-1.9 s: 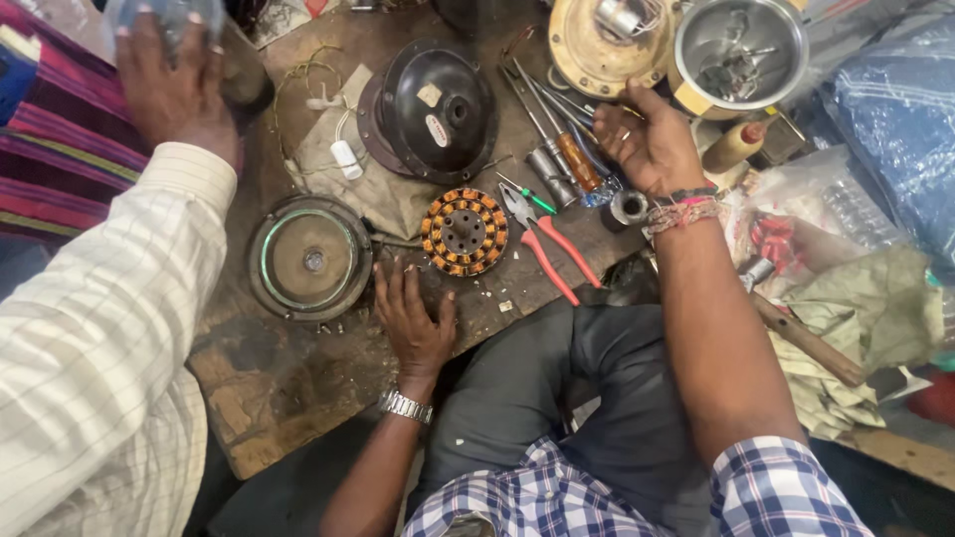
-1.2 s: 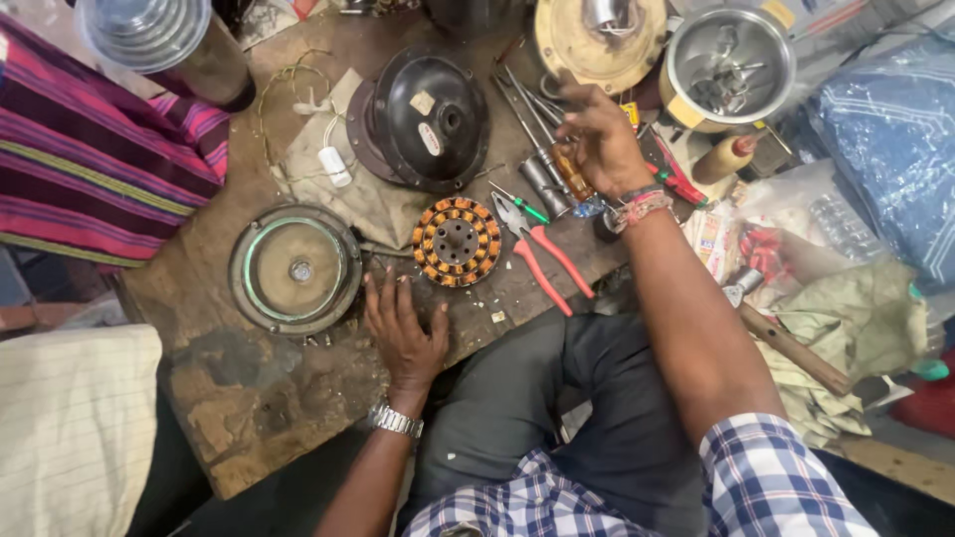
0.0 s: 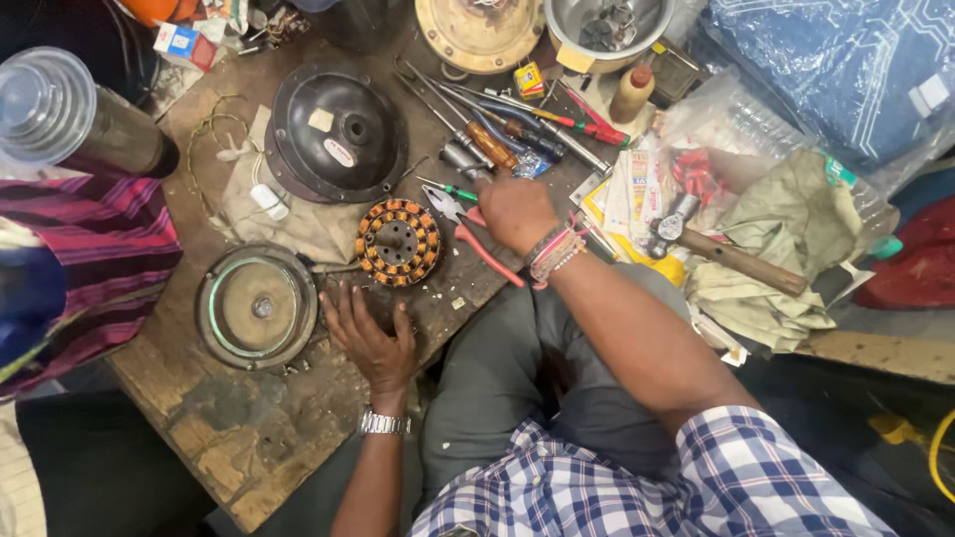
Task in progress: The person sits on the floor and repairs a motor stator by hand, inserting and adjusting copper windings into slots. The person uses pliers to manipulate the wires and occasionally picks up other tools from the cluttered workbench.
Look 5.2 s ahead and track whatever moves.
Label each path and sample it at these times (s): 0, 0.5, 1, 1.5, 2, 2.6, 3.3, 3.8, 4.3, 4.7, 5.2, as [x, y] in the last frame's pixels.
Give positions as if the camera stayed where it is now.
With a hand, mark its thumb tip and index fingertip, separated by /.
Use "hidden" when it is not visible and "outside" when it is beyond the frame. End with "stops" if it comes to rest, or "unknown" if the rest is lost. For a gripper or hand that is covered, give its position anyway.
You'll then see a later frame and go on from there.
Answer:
round metal motor cover with green ring: [257, 306] [257, 306] [257, 306] [257, 306] [257, 306] [257, 306] [257, 306] [250, 314] [228, 298] [208, 148] hidden
red-handled pliers: [466, 227] [466, 227] [467, 234] [471, 198] [464, 196] [458, 193] [469, 201] stops
small green screwdriver: [452, 189] [452, 189] [453, 197] [464, 173] hidden hidden hidden hidden hidden hidden hidden
left hand: [399, 304]/[354, 286] [400, 305]/[355, 288] [402, 313]/[355, 295] [403, 312]/[358, 295] [398, 311]/[361, 294] [402, 291]/[394, 288] [396, 330]/[388, 333] [317, 337]/[270, 324] [281, 299]/[238, 276] [245, 182]/[237, 152] [311, 251]/[294, 242]
right hand: [479, 208]/[486, 192] [548, 201]/[537, 184] [481, 269]/[497, 233] [476, 221]/[506, 215] [483, 240]/[489, 226] [447, 244]/[452, 235] [443, 253]/[441, 243] [417, 293]/[407, 287] [412, 293]/[405, 285] [419, 290]/[405, 285] [418, 285]/[416, 276]

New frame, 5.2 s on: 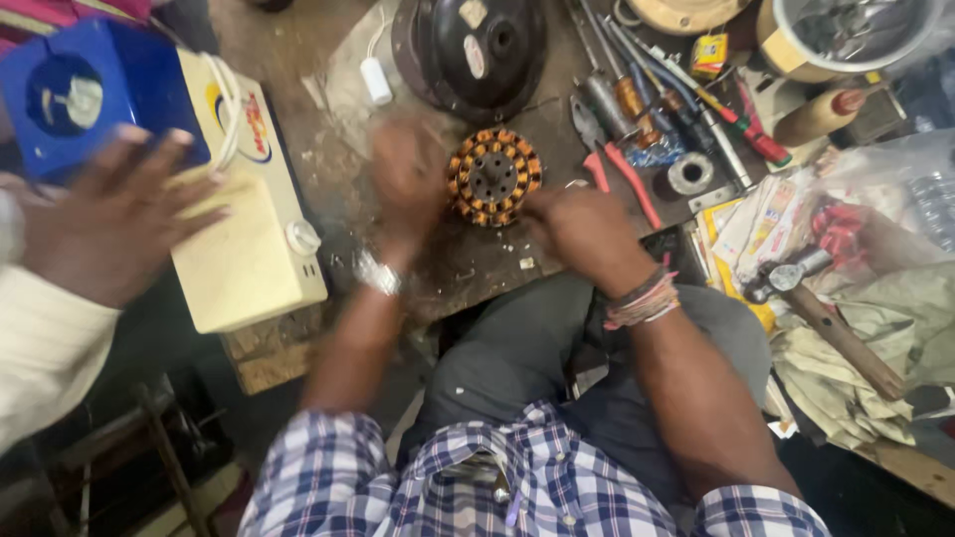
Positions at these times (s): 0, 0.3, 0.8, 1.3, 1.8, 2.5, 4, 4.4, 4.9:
left hand: [434, 139]/[423, 122] [512, 238]/[507, 206] [485, 246]/[480, 234] [498, 239]/[502, 238] [511, 220]/[507, 215] stops
right hand: [528, 223]/[528, 213] [528, 229]/[539, 218] [527, 228]/[544, 219] [510, 234]/[514, 227] [533, 224]/[540, 216] [547, 227]/[536, 208] [536, 212]/[525, 230] [533, 227]/[545, 224] [527, 229]/[537, 219]

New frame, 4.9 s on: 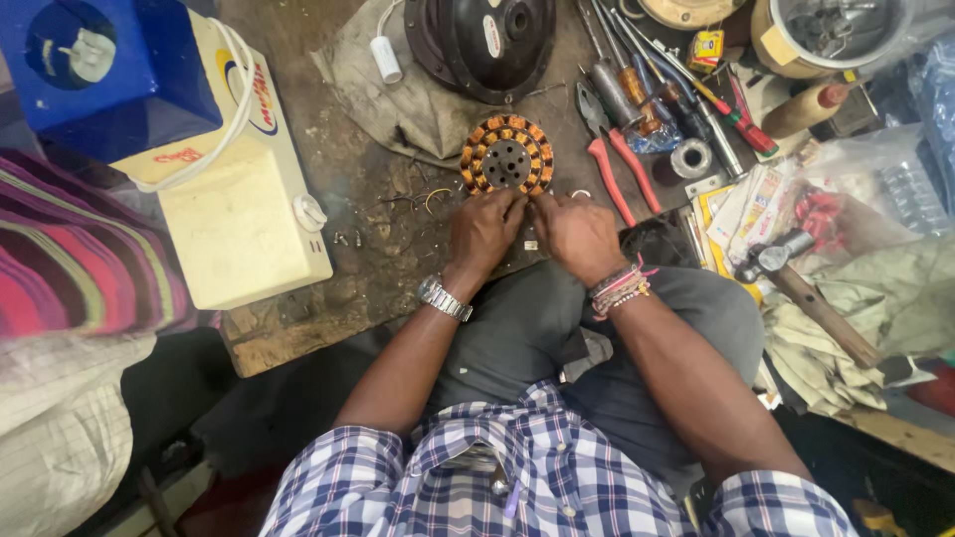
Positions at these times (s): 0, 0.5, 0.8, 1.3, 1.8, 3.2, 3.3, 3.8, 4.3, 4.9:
right hand: [533, 213]/[543, 204] [540, 219]/[546, 210] [538, 215]/[559, 218] [540, 210]/[565, 228] [536, 204]/[547, 204] [545, 209]/[562, 205] [542, 201]/[552, 201] [546, 212]/[545, 196] [541, 219]/[560, 205] [533, 201]/[548, 203]

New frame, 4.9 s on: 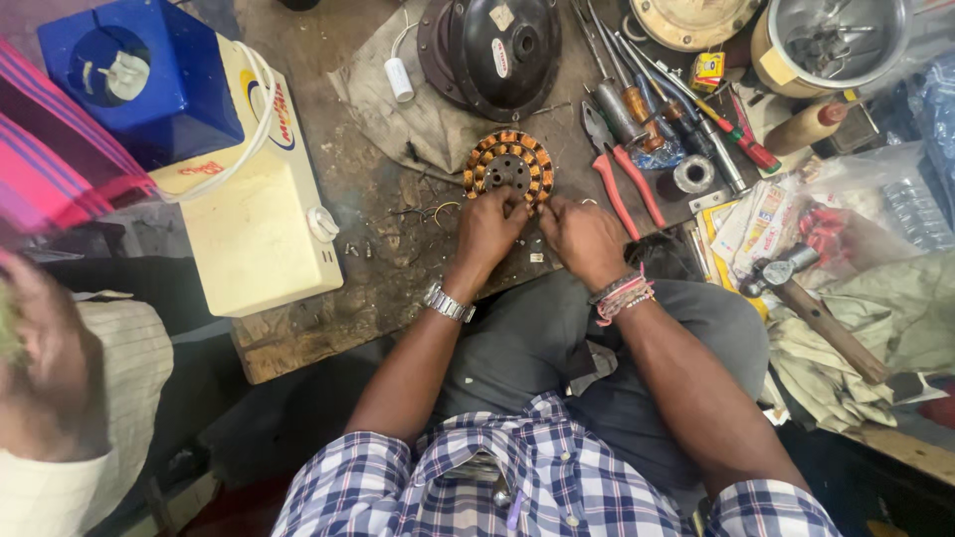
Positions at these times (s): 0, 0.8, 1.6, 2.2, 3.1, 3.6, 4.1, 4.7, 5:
left hand: [525, 204]/[518, 198] [534, 211]/[532, 198] [537, 214]/[536, 202] [529, 216]/[536, 198] [530, 215]/[536, 200] [529, 220]/[535, 199] [531, 220]/[537, 203] [496, 213]/[487, 197] [517, 223]/[513, 201]
right hand: [541, 214]/[556, 216] [538, 200]/[535, 224] [549, 205]/[562, 208] [559, 217]/[559, 209] [558, 218]/[562, 213] [556, 219]/[555, 206] [545, 218]/[557, 217] [545, 197]/[540, 180] [539, 208]/[526, 180]

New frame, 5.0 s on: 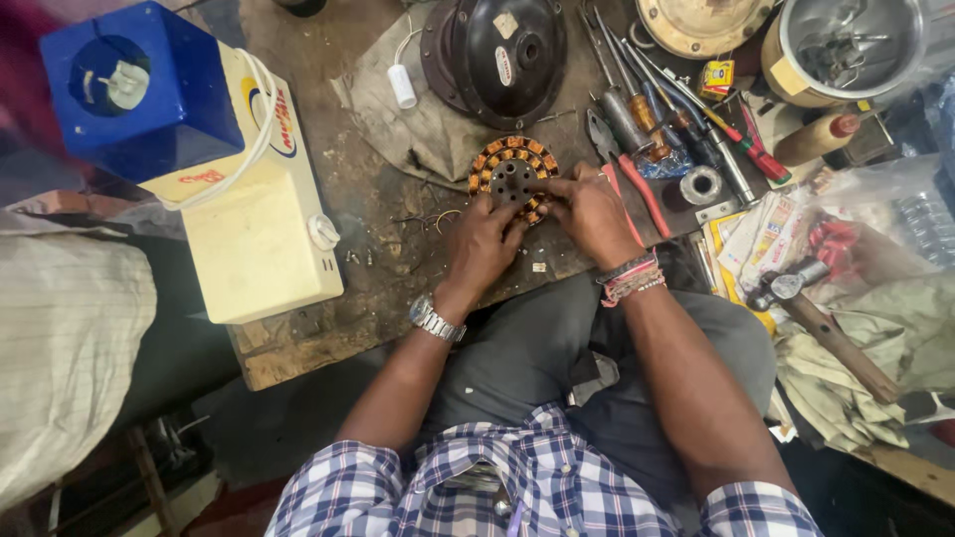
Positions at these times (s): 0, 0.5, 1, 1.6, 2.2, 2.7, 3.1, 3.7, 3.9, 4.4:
left hand: [523, 225]/[520, 204] [515, 211]/[509, 206] [518, 219]/[517, 208] [517, 221]/[511, 217] [517, 231]/[512, 226] [512, 231]/[510, 223] [507, 212]/[504, 201] [500, 202]/[494, 194] [500, 202]/[494, 193] [527, 233]/[475, 147]
right hand: [545, 211]/[533, 183] [543, 190]/[546, 188] [550, 186]/[554, 182] [552, 210]/[541, 192] [551, 203]/[546, 192] [549, 195]/[551, 181] [540, 226]/[553, 214] [569, 222]/[578, 216] [535, 229]/[549, 203] [553, 216]/[559, 205]

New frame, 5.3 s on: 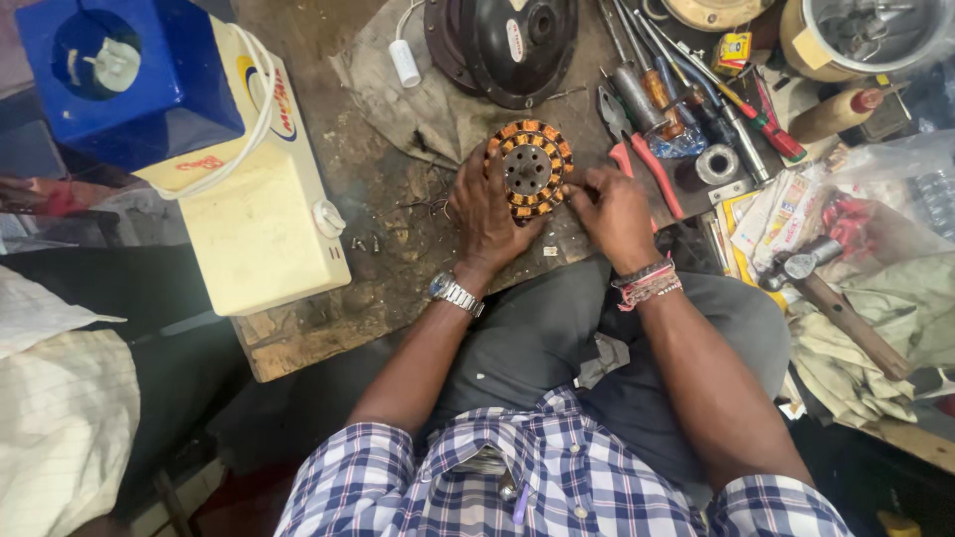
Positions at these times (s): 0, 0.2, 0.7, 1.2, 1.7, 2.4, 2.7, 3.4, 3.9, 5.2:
right hand: [566, 190]/[572, 178] [570, 196]/[572, 185] [583, 186]/[591, 179] [562, 196]/[563, 182] [583, 190]/[592, 184] [556, 183]/[554, 170] [558, 172]/[566, 165] [579, 196]/[572, 179] [581, 182]/[578, 176] [570, 194]/[572, 186]

